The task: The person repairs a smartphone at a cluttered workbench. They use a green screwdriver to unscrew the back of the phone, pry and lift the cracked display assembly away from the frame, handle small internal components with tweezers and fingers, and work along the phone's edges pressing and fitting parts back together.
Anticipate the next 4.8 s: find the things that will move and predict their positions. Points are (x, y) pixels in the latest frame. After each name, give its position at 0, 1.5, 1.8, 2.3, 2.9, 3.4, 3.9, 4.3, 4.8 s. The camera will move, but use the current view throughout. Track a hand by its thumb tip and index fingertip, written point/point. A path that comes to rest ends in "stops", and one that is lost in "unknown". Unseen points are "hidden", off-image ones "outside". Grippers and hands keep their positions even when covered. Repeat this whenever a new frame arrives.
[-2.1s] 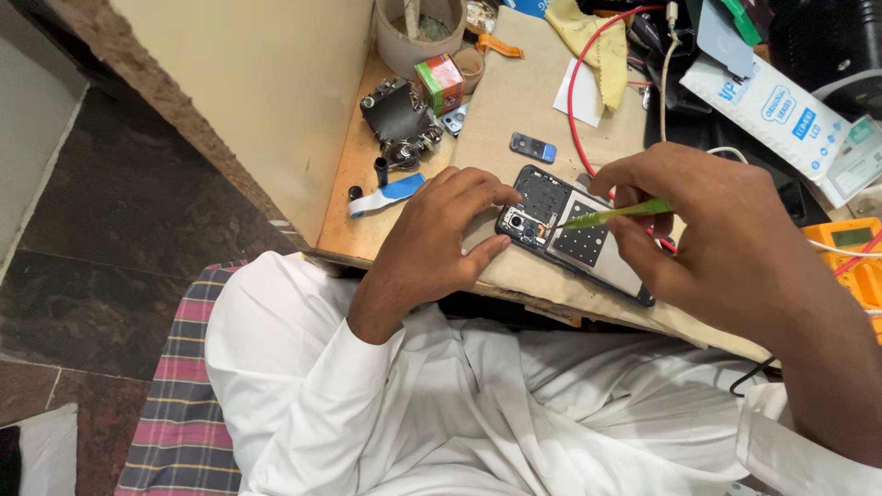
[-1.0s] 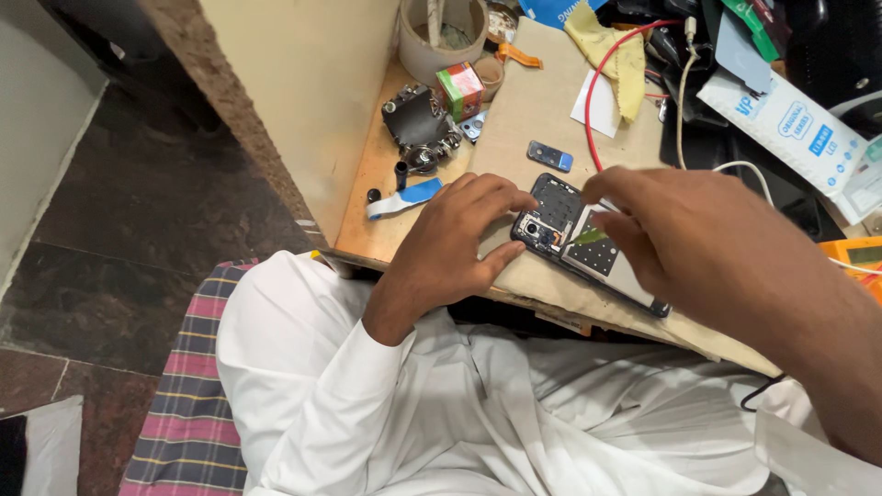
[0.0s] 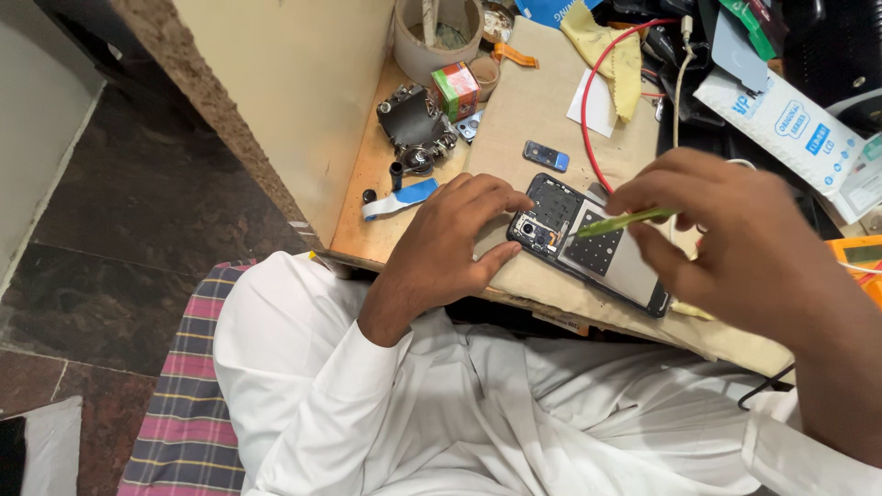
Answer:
black smartphone with open back: (588, 245) (676, 151) (606, 133) (572, 158) (594, 138) (605, 123) (583, 115) (576, 113) (658, 94)
green screwdriver: (623, 220) hidden hidden (696, 224) stops
small blue and black camera cover: (544, 156) (610, 163) hidden hidden hidden hidden hidden hidden (621, 172)
left hand: (516, 254)/(523, 210) (625, 252)/(596, 174) (579, 184)/(562, 154) (506, 146)/(492, 105) (498, 143)/(490, 104) (499, 144)/(494, 105) (509, 146)/(495, 109) (509, 144)/(498, 110) (524, 146)/(504, 107)
right hand: (643, 236)/(621, 213) (655, 175)/(692, 126) (617, 162)/(626, 116) (592, 188)/(569, 136) (612, 165)/(586, 119) (624, 152)/(590, 114) (625, 147)/(596, 103) (612, 140)/(606, 125) (655, 115)/(663, 69)

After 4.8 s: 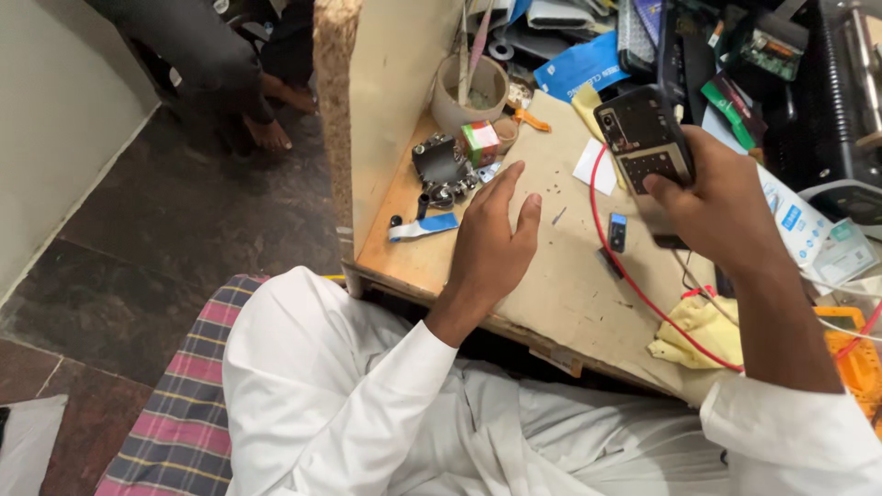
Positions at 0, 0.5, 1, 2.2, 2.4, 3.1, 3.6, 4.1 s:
black smartphone with open back: (653, 165) (640, 213) (642, 226) (592, 215) (581, 220) (562, 234) (584, 278) (553, 271)
left hand: (534, 196)/(519, 161) (616, 172)/(613, 152) (598, 190)/(597, 154) (592, 221)/(584, 229) (582, 229)/(573, 235) (550, 224)/(554, 238) (543, 247)/(538, 222) (528, 255)/(512, 210)
right hand: (650, 182)/(658, 145) (630, 229)/(637, 183) (630, 240)/(636, 194) (598, 265)/(601, 218) (594, 268)/(597, 221) (580, 295)/(576, 221) (568, 278)/(540, 231) (468, 77)/(488, 77)

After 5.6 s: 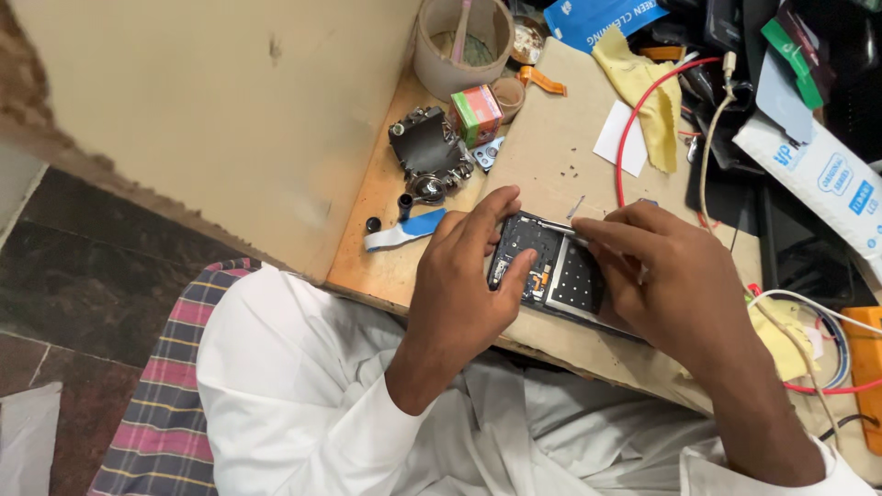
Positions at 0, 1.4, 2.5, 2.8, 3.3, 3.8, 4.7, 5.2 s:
metal tweezers: (573, 231) (574, 226) (593, 199) (597, 200) (603, 203) (629, 193) (619, 214) (609, 260)
left hand: (529, 260)/(512, 186) (528, 258)/(512, 194) (522, 250)/(514, 194) (522, 248)/(514, 197) (510, 243)/(509, 194) (500, 246)/(505, 194) (497, 250)/(500, 187) (503, 256)/(505, 188)
right hand: (597, 254)/(577, 230) (604, 238)/(576, 215) (613, 218)/(572, 190) (620, 251)/(560, 183) (638, 230)/(593, 183) (609, 201)/(609, 179) (612, 220)/(612, 200) (594, 265)/(599, 248)

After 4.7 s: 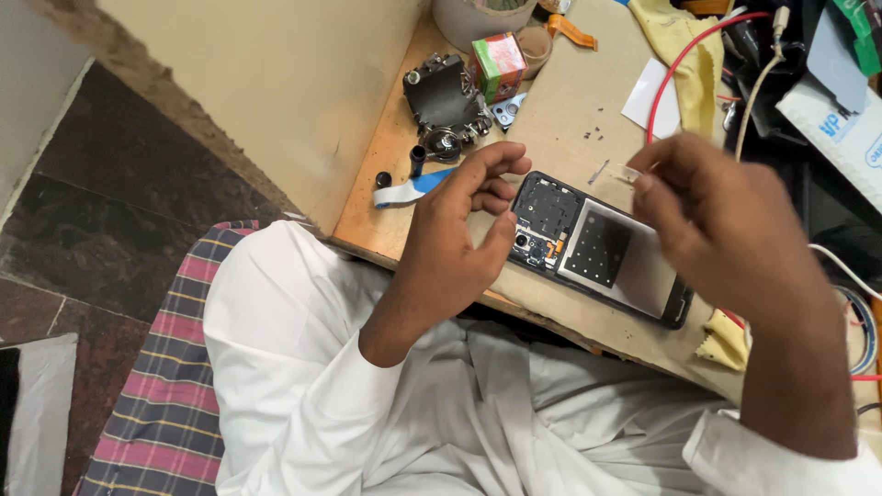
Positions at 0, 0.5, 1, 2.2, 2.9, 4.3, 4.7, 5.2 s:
black smartphone with open back: (601, 249) (591, 248) (593, 249) (593, 249) (582, 248) (562, 256) (562, 241) (563, 245)
green screwdriver: hidden hidden hidden (723, 240) (826, 226) (747, 255) (712, 241) (731, 232)
metal tweezers: (645, 180) (630, 231) (670, 243) (827, 217) (833, 270) (833, 270) hidden hidden
left hand: (511, 216)/(518, 147) (517, 223)/(523, 149) (480, 212)/(497, 142) (475, 243)/(485, 177) (639, 329)/(642, 251) (619, 335)/(618, 260) (660, 324)/(668, 219) (649, 321)/(680, 206)
right hand: (635, 189)/(637, 168) (612, 236)/(619, 219) (645, 242)/(654, 225) (808, 227)/(829, 213) (843, 247)/(851, 251) (747, 251)/(759, 241) (719, 211)/(779, 254) (725, 246)/(718, 208)

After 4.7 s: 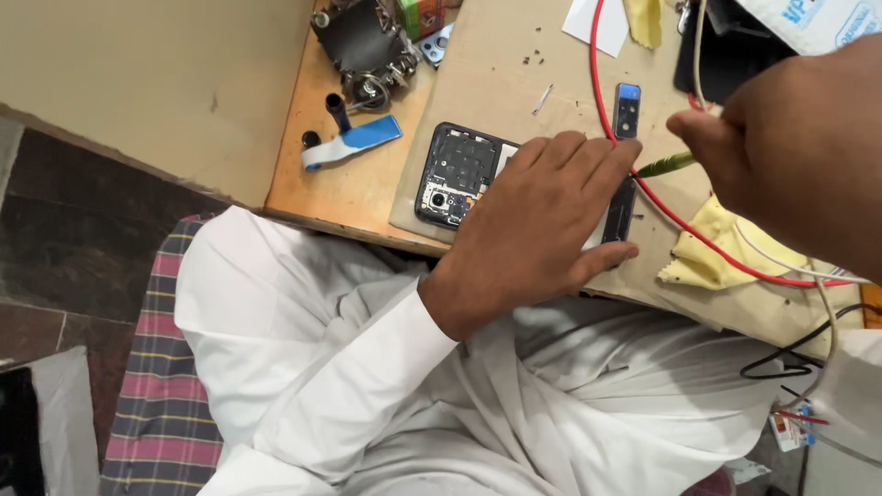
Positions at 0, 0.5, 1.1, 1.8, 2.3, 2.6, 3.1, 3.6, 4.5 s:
green screwdriver: (678, 161) (691, 146) (699, 147) (716, 154) (718, 159) (720, 159) (714, 152) (715, 155) (727, 179)
left hand: (628, 255)/(625, 143) (618, 254)/(636, 126) (617, 214)/(624, 156) (601, 194)/(620, 167) (599, 195)/(636, 180) (598, 196)/(633, 180) (602, 193)/(636, 176) (605, 192)/(630, 163) (603, 192)/(622, 171)
right hand: (680, 126)/(747, 164) (684, 162)/(674, 122) (689, 152)/(707, 103) (715, 137)/(729, 110) (714, 144)/(729, 110) (715, 145)/(730, 111) (719, 148)/(729, 103) (691, 150)/(714, 104) (723, 172)/(729, 144)

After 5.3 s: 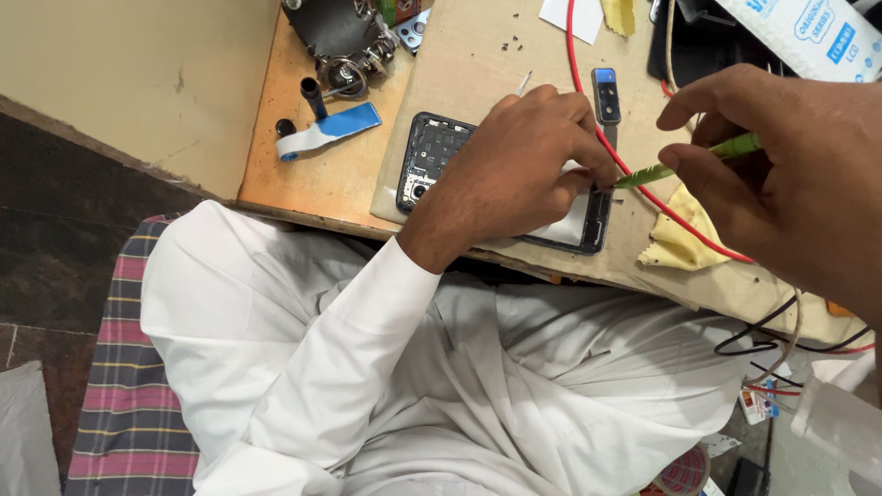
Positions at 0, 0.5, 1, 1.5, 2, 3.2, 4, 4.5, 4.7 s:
green screwdriver: (685, 163) (675, 168) (641, 180) (672, 169) (678, 163) (688, 173) (686, 170) (666, 183) (678, 175)
left hand: (587, 184)/(610, 183) (581, 188)/(608, 187) (585, 183)/(604, 181) (585, 182)/(605, 179) (586, 184)/(604, 179) (572, 194)/(599, 183) stops
right hand: (670, 159)/(680, 120) (658, 171)/(657, 132) (650, 185)/(660, 164) (675, 166)/(678, 120) (668, 176)/(676, 123) (681, 174)/(683, 130) (679, 175)/(684, 127) (671, 191)/(660, 160) (684, 166)/(679, 142)

